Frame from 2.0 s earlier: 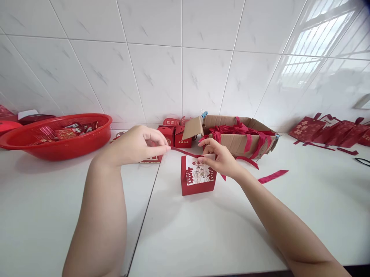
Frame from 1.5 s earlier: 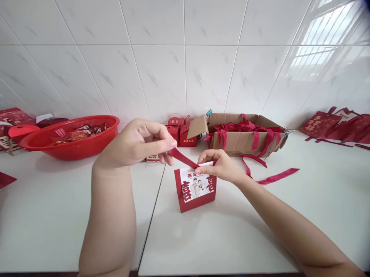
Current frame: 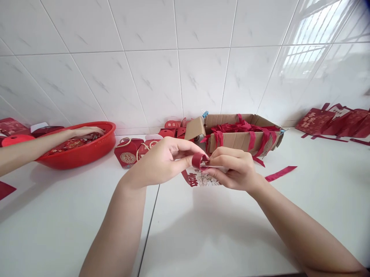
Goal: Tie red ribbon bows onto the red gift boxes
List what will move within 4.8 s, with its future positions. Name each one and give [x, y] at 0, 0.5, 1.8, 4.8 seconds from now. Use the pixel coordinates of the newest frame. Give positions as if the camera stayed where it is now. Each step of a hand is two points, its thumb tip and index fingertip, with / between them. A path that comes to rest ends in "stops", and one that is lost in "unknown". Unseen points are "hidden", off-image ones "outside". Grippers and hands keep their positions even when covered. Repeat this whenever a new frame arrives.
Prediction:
red gift box with white cartoon flap: [201, 175] [202, 176] [212, 159] [298, 119]
short red ribbon on cartoon gift box: [198, 160] [198, 163] [207, 175] hidden
left hand: [199, 159]/[209, 160] [197, 161]/[208, 165] [205, 163]/[216, 169] [141, 127]/[110, 80]
right hand: [206, 172]/[209, 173] [207, 170]/[210, 171] [214, 170]/[218, 171] [291, 200]/[297, 192]

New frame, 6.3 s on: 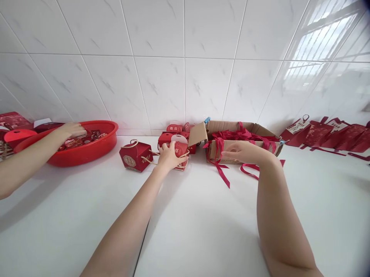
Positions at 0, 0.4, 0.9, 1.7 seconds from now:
cardboard box of red ribbons: [243, 140] [242, 143] [246, 142] [254, 141]
left hand: [188, 157]/[175, 143] [187, 157]/[174, 146] [183, 157]/[169, 148] [187, 158]/[172, 147]
right hand: [222, 154]/[234, 159] [200, 151]/[202, 146] [207, 149]/[212, 140] [223, 145]/[221, 150]

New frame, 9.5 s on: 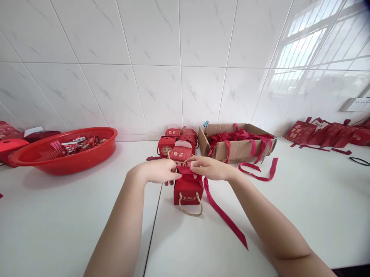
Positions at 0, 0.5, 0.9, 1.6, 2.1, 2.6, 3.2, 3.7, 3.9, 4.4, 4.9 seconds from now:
hexagonal red gift box with rope handles: [188, 189] [188, 189] [188, 189] [189, 189] [189, 189] [189, 189] [185, 186] [172, 191] [180, 192] [186, 190] [188, 191]
long red ribbon: [206, 185] [205, 186] [205, 185] [205, 186] [206, 191] [204, 187] [203, 181] [197, 173] [196, 168] [199, 169] [204, 165]
left hand: [181, 178]/[172, 179] [181, 178]/[172, 180] [180, 179]/[171, 180] [179, 172]/[172, 176] [170, 146]/[167, 154] [178, 173]/[171, 176] [178, 161]/[174, 167] [167, 139]/[169, 146] [157, 130]/[158, 136] [156, 124]/[157, 132] [161, 126]/[162, 120]
right hand: [189, 169]/[201, 176] [188, 172]/[201, 177] [187, 173]/[203, 175] [185, 173]/[202, 176] [197, 154]/[195, 158] [210, 181]/[204, 173] [204, 184]/[204, 180] [213, 169]/[213, 173] [215, 160]/[216, 162] [217, 151]/[217, 150] [221, 153]/[210, 147]

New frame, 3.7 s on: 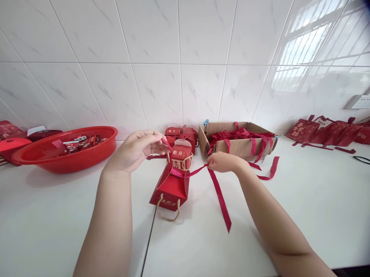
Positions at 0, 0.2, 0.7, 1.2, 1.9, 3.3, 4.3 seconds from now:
hexagonal red gift box with rope handles: [171, 189] [178, 191] [184, 189] stops
long red ribbon: [195, 172] [194, 167] [196, 168] [201, 163] [207, 157] [199, 152] [202, 152]
left hand: [164, 138]/[166, 144] [154, 129]/[155, 135] [153, 122]/[154, 130] [157, 124]/[158, 118] [181, 113]/[173, 109] [167, 100]/[162, 99] [166, 98]/[158, 99]
right hand: [212, 168]/[212, 171] [214, 159]/[215, 161] [215, 150]/[215, 149] [218, 151]/[208, 145] [219, 119]/[219, 126] [200, 108]/[199, 111] [199, 110]/[197, 114]

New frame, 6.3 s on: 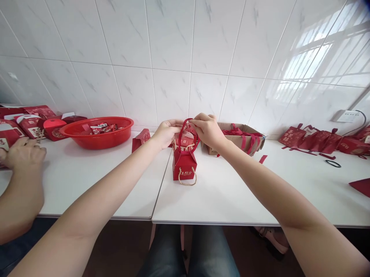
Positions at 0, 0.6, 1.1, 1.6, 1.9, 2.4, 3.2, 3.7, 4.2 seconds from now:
hexagonal red gift box with rope handles: [184, 167] [184, 167] [184, 167] [184, 165] [184, 165] [185, 166] [192, 169] [194, 168] [194, 167]
long red ribbon: [186, 127] [185, 128] [185, 135] [187, 148] [188, 151] [189, 154] [193, 161] [199, 162] [197, 159]
left hand: [185, 129]/[187, 124] [190, 128]/[190, 127] [157, 130]/[157, 132] [154, 126]/[153, 126] [153, 122]/[157, 120] [141, 141]/[144, 143] [152, 153]/[151, 157] [183, 153]/[185, 150] [192, 162]/[189, 161]
right hand: [195, 123]/[187, 129] [191, 126]/[184, 128] [215, 130]/[211, 137] [220, 153]/[220, 161] [220, 164]/[221, 172] [227, 162]/[228, 170] [244, 167]/[246, 177] [223, 147]/[221, 147] [196, 166]/[197, 160]

